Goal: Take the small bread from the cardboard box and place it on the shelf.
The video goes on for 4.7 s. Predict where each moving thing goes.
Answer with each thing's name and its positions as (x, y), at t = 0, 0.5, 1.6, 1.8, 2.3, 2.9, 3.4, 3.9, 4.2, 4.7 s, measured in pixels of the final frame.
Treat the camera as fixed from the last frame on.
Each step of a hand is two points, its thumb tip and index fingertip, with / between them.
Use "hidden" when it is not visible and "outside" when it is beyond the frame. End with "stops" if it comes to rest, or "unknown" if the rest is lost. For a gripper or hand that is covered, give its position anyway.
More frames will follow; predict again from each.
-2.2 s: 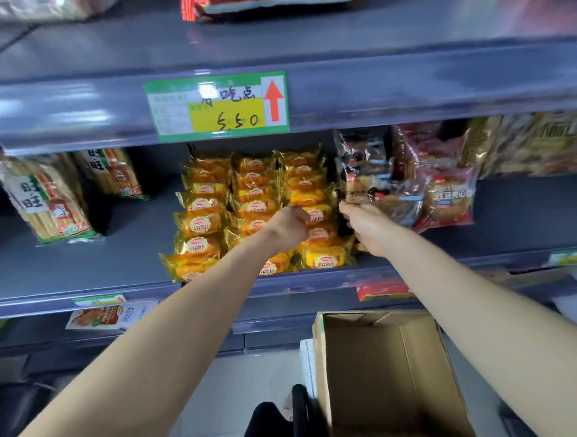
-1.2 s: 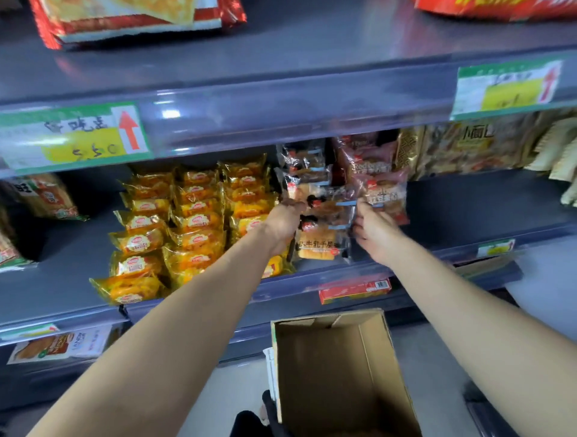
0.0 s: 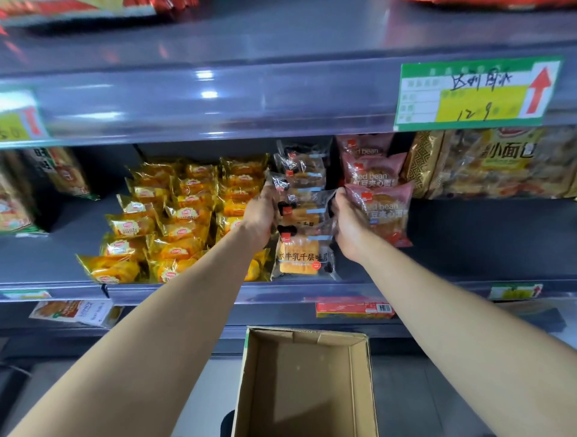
left hand: (269, 180)/(283, 194) (266, 165)/(284, 177) (269, 156)/(293, 170) (270, 154)/(294, 167) (268, 156)/(291, 168) (286, 193)/(276, 211) (388, 199)/(369, 200) (373, 191)/(367, 211) (383, 192)/(368, 209) (373, 285)/(362, 263)
right hand: (333, 179)/(326, 199) (325, 159)/(316, 183) (327, 156)/(325, 173) (329, 146)/(325, 161) (328, 133)/(330, 160) (327, 209)/(323, 225) (426, 206)/(415, 215) (417, 200)/(405, 202) (447, 206)/(437, 211) (431, 240)/(420, 234)

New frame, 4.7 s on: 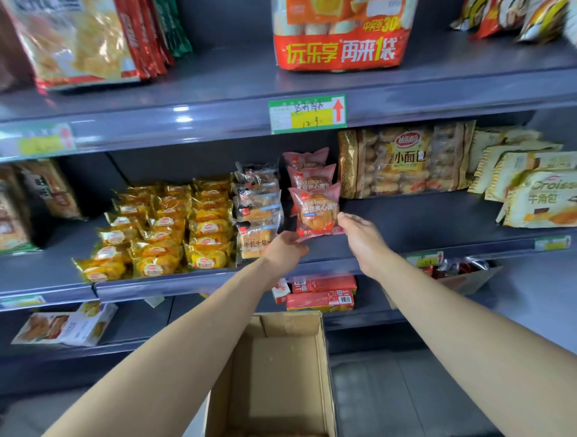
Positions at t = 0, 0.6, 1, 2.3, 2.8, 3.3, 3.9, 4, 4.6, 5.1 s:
row of clear milk toast packs: (258, 213) (259, 211) (261, 210) (268, 205) stops
left hand: (302, 251)/(297, 240) (244, 254)/(241, 242) (251, 256)/(248, 242) (182, 259)/(188, 236) (204, 259)/(197, 242) (200, 259)/(192, 245) (199, 258)/(193, 246) (199, 258)/(192, 245) (198, 254)/(191, 242) (199, 253)/(188, 237)
right hand: (337, 214)/(335, 214) (282, 235)/(289, 240) (271, 234)/(278, 238) (207, 227)/(209, 225) (220, 234)/(221, 229) (218, 221)/(222, 219) (217, 236)/(215, 228) (215, 242)/(215, 236) (220, 232)/(213, 224) (215, 220)/(209, 217)

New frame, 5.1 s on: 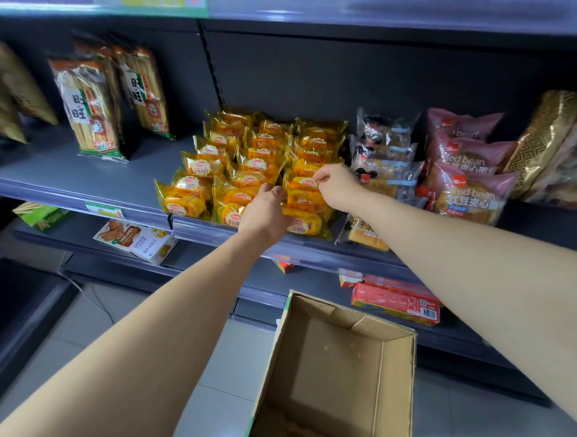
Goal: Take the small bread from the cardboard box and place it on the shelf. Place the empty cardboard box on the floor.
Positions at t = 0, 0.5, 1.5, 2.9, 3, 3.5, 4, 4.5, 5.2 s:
square cardboard box with green stripe: (338, 369) (338, 369) (338, 369) (329, 367) (316, 365) outside outside hidden hidden
left hand: (294, 217)/(284, 192) (274, 202)/(278, 178) (264, 315)/(280, 308) (271, 389)/(260, 359) (250, 389)/(249, 354) outside unknown
right hand: (323, 180)/(313, 174) (349, 151)/(328, 142) (333, 277)/(326, 270) (406, 418)/(405, 402) (397, 411)/(397, 393) outside outside unknown

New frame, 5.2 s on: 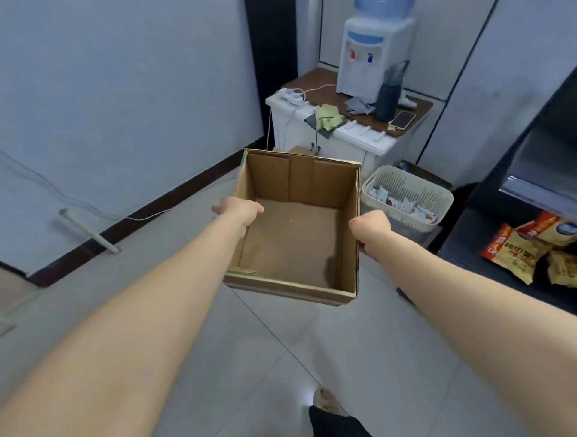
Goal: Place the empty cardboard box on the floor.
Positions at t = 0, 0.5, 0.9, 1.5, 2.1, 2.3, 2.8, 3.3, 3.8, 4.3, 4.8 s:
square cardboard box with green stripe: (295, 227) (258, 193) (254, 206) (269, 232) stops
left hand: (262, 205)/(233, 204) (229, 166)/(217, 167) (234, 182)/(225, 178) (252, 213)/(245, 208) (265, 197)/(263, 193) (276, 170)/(276, 166) (334, 122)/(343, 112) (573, 338)/outside outside outside outside
right hand: (355, 226)/(355, 226) (288, 180)/(287, 173) (270, 202)/(270, 196) (278, 232)/(280, 233) (276, 206)/(287, 208) (281, 180)/(293, 179) (339, 146)/(361, 143) outside outside outside outside

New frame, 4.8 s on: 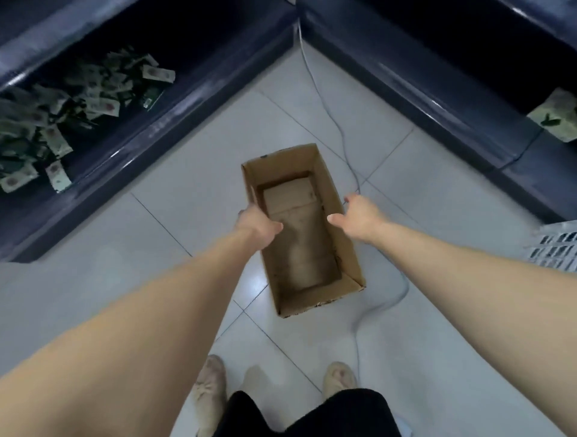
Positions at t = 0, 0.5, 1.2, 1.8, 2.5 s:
long brown cardboard box: (302, 230) (303, 229) (167, 226) outside outside
left hand: (279, 222)/(256, 212) (261, 238)/(257, 240) outside unknown
right hand: (330, 212)/(347, 196) (339, 231)/(349, 226) (193, 196)/(183, 201) unknown

